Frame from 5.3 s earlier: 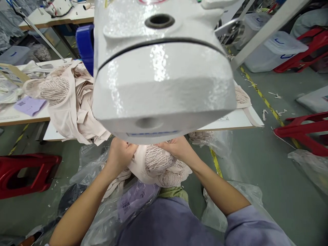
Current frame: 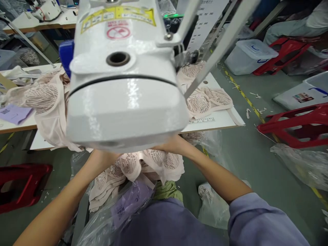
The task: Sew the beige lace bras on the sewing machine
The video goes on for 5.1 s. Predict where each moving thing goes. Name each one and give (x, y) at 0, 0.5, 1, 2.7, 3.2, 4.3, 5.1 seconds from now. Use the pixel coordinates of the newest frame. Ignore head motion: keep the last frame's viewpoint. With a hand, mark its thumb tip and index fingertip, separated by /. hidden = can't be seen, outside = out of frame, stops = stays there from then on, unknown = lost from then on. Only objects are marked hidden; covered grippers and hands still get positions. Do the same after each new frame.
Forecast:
beige lace bra: (148, 161) (143, 158) (152, 154) (148, 159) (146, 156) (164, 154) (164, 154)
beige lace bra: (107, 181) (107, 181) (107, 181) (107, 181) (107, 181) (95, 191) (141, 235)
left hand: (128, 144)/(117, 147) (129, 140)/(116, 149) (117, 151)/(118, 148) unknown
right hand: (145, 147)/(148, 142) (159, 154)/(147, 149) (175, 144)/(173, 145) (153, 149)/(163, 155) (163, 156)/(166, 161) unknown

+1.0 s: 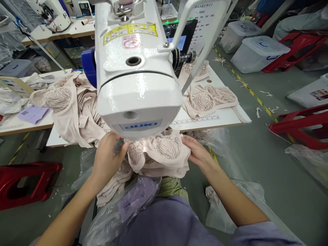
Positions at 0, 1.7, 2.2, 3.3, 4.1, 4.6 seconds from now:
beige lace bra: (156, 153) (153, 158) (151, 155) (168, 154) stops
beige lace bra: (117, 178) (117, 178) (117, 178) (104, 183) (149, 201) (156, 174)
right hand: (179, 139)/(177, 141) (158, 143)/(168, 150) (167, 150)/(170, 155) unknown

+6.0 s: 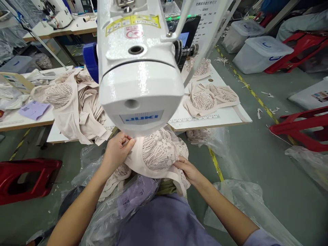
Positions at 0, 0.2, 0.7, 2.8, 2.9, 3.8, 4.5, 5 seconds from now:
beige lace bra: (156, 154) (161, 155) (169, 190) (150, 150) (151, 150) (149, 157) (150, 152) (154, 154)
left hand: (133, 140)/(126, 146) (130, 141)/(128, 142) (166, 186)/(158, 180) unknown
right hand: (173, 162)/(168, 163) (180, 164)/(175, 166) (164, 184)/(161, 190) (170, 139)/(167, 136) (172, 138)/(168, 136) (149, 144)/(164, 150) (147, 139)/(162, 141) (159, 140)/(168, 146)

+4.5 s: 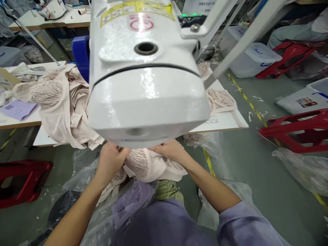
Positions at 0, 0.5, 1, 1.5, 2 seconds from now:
beige lace bra: (150, 164) (154, 164) (153, 166) (136, 177) (136, 177)
left hand: (127, 146)/(124, 152) (152, 181)/(137, 154) (119, 168)/(125, 155) (109, 171)/(111, 170) (101, 180)/(99, 189)
right hand: (146, 146)/(162, 148) (158, 147)/(168, 154) (177, 152)/(181, 159) (177, 156)/(179, 147) (144, 173)/(145, 159)

